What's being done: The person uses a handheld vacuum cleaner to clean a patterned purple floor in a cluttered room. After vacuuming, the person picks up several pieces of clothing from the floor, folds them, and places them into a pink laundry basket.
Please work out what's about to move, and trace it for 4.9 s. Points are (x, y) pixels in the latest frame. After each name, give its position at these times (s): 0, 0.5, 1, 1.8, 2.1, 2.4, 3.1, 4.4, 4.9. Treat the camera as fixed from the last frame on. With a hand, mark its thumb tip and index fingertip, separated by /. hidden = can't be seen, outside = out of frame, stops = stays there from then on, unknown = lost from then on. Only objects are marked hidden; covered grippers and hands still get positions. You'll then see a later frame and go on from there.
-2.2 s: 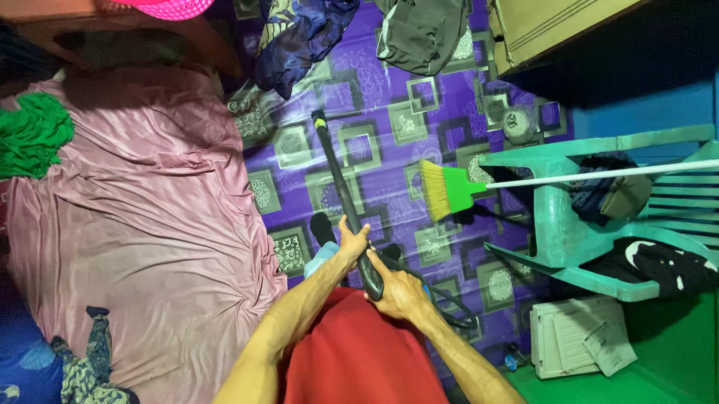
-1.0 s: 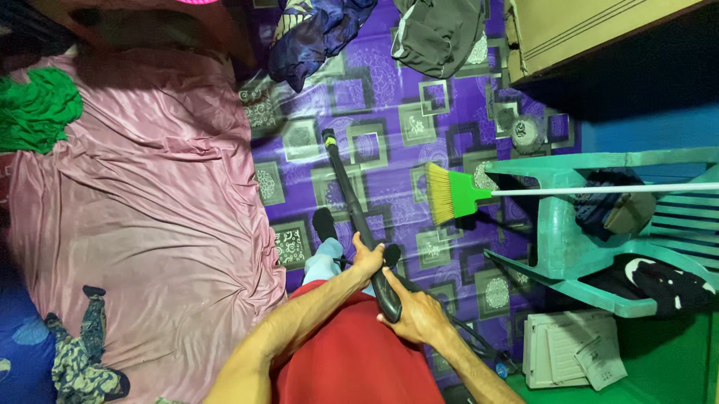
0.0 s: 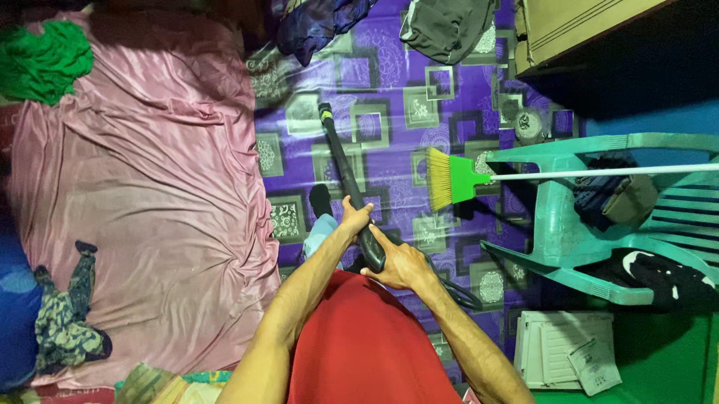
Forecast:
black vacuum wand with green-banded nozzle: (349, 185) (374, 257) (371, 270) (342, 199) (342, 194) (348, 220) (357, 257) (352, 251) (341, 248)
left hand: (372, 206)/(348, 196) (396, 274)/(370, 261) (394, 290)/(368, 275) (363, 242)/(351, 235) (360, 234)/(362, 234) (363, 237)/(362, 242) (384, 275)/(371, 278) (382, 267)/(377, 279) (370, 268)/(361, 275)
right hand: (364, 274)/(373, 222) (400, 367)/(404, 307) (399, 376)/(402, 326) (368, 293)/(365, 249) (357, 281)/(365, 236) (380, 310)/(370, 260) (396, 361)/(385, 312) (388, 349)/(380, 296) (383, 347)/(369, 298)

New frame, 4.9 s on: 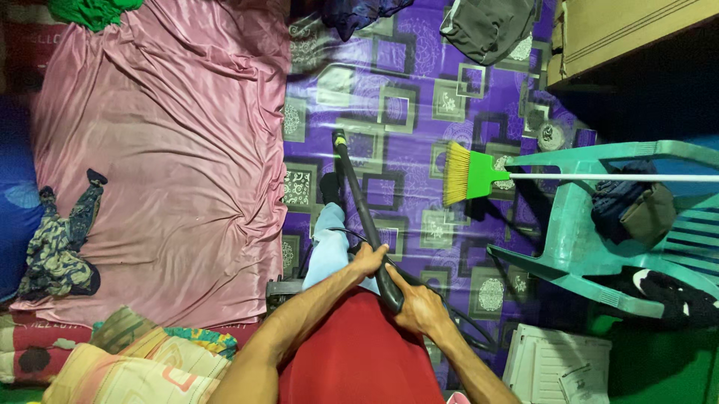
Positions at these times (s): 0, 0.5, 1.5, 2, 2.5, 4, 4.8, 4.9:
black vacuum wand with green-banded nozzle: (365, 217) (334, 174) (359, 214) (368, 224) (364, 194) (379, 210) (353, 215) (347, 210)
left hand: (387, 245)/(375, 252) (357, 201)/(354, 214) (389, 238)/(384, 251) (394, 258)/(385, 266) (383, 234)/(371, 239) (393, 226)/(394, 241) (372, 230)/(372, 243) (365, 223)/(360, 228)
right hand: (397, 311)/(389, 262) (362, 261)/(356, 215) (399, 300)/(384, 250) (396, 315)/(391, 266) (384, 290)/(383, 239) (409, 300)/(401, 247) (387, 312)/(373, 262) (377, 303)/(365, 255)

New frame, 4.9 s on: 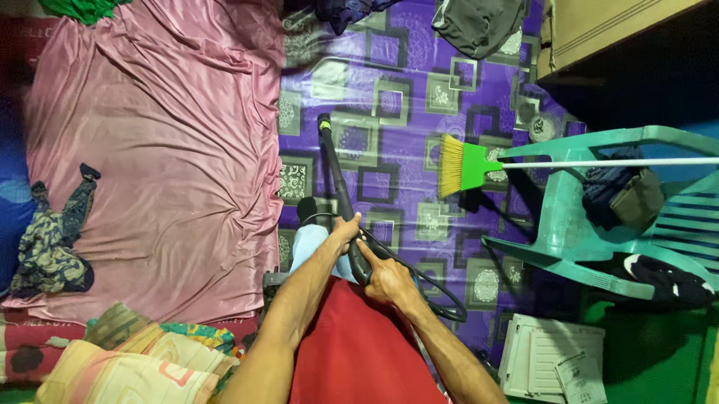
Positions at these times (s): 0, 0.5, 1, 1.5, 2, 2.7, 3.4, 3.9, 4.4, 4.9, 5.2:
black vacuum wand with green-banded nozzle: (343, 198) (313, 161) (313, 156) (333, 211) (304, 168) (290, 138) (335, 199) (338, 202) (335, 196) (334, 145) (339, 136)
left hand: (360, 212)/(356, 217) (332, 180)/(313, 173) (335, 174)/(322, 168) (360, 233)/(346, 238) (332, 190)/(330, 201) (313, 159)/(317, 176) (352, 216)/(339, 227) (353, 221)/(337, 230) (352, 217)/(335, 225) (343, 177)/(350, 190) (347, 174)/(354, 187)
right hand: (374, 285)/(361, 239) (331, 245)/(323, 198) (332, 237)/(325, 191) (344, 299)/(349, 246) (329, 251)/(316, 204) (313, 218)/(302, 173) (343, 279)/(346, 225) (330, 285)/(351, 233) (333, 276)/(347, 231) (334, 226)/(339, 184) (343, 218)/(347, 176)

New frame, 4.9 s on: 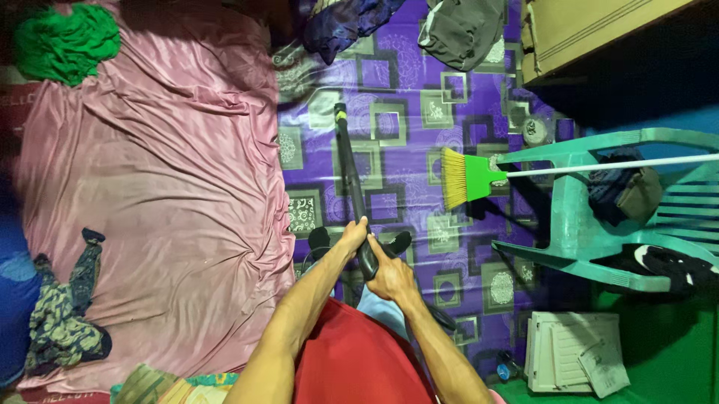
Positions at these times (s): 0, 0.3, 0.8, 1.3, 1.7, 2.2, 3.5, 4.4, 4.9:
black vacuum wand with green-banded nozzle: (356, 189) (360, 179) (375, 219) (412, 300) (448, 317) (442, 281) (425, 201) (421, 233) (402, 173)
left hand: (365, 216)/(373, 227) (369, 212)/(376, 224) (387, 230)/(388, 243) (422, 306)/(417, 315) (448, 320)/(445, 331) (444, 293)/(442, 304) (426, 217)/(426, 231) (435, 256)/(423, 262) (411, 199)/(414, 206)
right hand: (373, 275)/(372, 232) (379, 265)/(377, 221) (402, 305)/(397, 254) outside/(449, 348) outside/(476, 374) (463, 385)/(474, 331) (440, 285)/(452, 239) (450, 329)/(457, 277) (419, 253)/(427, 209)

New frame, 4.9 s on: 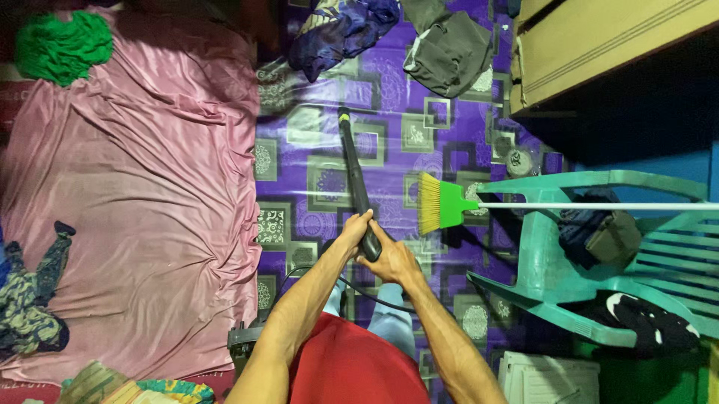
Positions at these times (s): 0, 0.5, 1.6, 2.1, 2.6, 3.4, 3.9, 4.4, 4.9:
black vacuum wand with green-banded nozzle: (357, 183) (357, 167) (373, 258) (372, 253) (366, 233) (363, 215) (387, 281) (406, 343) (379, 351)
left hand: (371, 210)/(373, 217) (360, 202)/(367, 208) (393, 277)/(392, 293) (391, 275)/(389, 292) (385, 259)/(376, 269) (374, 236)/(377, 254) (399, 296)/(399, 313) (382, 334)/(377, 339) (333, 351)/(330, 356)
right hand: (359, 262)/(373, 219) (362, 241)/(371, 197) (391, 352)/(394, 301) (388, 350)/(394, 299) (384, 328)/(390, 280) (398, 298)/(383, 251) (429, 372)/(414, 325) outside/(427, 374) outside/(400, 395)

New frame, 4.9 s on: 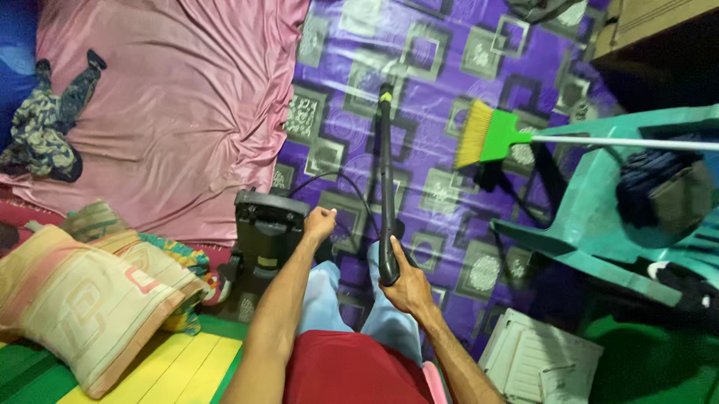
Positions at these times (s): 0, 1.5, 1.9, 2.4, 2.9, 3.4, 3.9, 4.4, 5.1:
black vacuum wand with green-banded nozzle: (388, 185) (390, 193) (428, 190) (469, 165) (509, 97) (493, 54) (495, 27) (493, 13) outside
black vacuum cleaner body with hose: (270, 233) (265, 251) (295, 234) (339, 186) (405, 149) (416, 131) (433, 113) (433, 103) (434, 76)
left hand: (335, 210)/(329, 216) (260, 265)/(263, 253) (292, 267)/(294, 245) (352, 211)/(349, 192) (415, 168)/(413, 153) (426, 141)/(432, 126) (429, 112)/(442, 88) (428, 104)/(436, 71) (425, 100)/(424, 72)
right hand: (381, 282)/(397, 234) (378, 303)/(405, 251) (421, 289)/(446, 247) (466, 265)/(492, 222) (490, 193)/(525, 155) (462, 148)/(492, 119) (445, 120)/(481, 106) (447, 115)/(478, 100) (455, 117)/(484, 101)

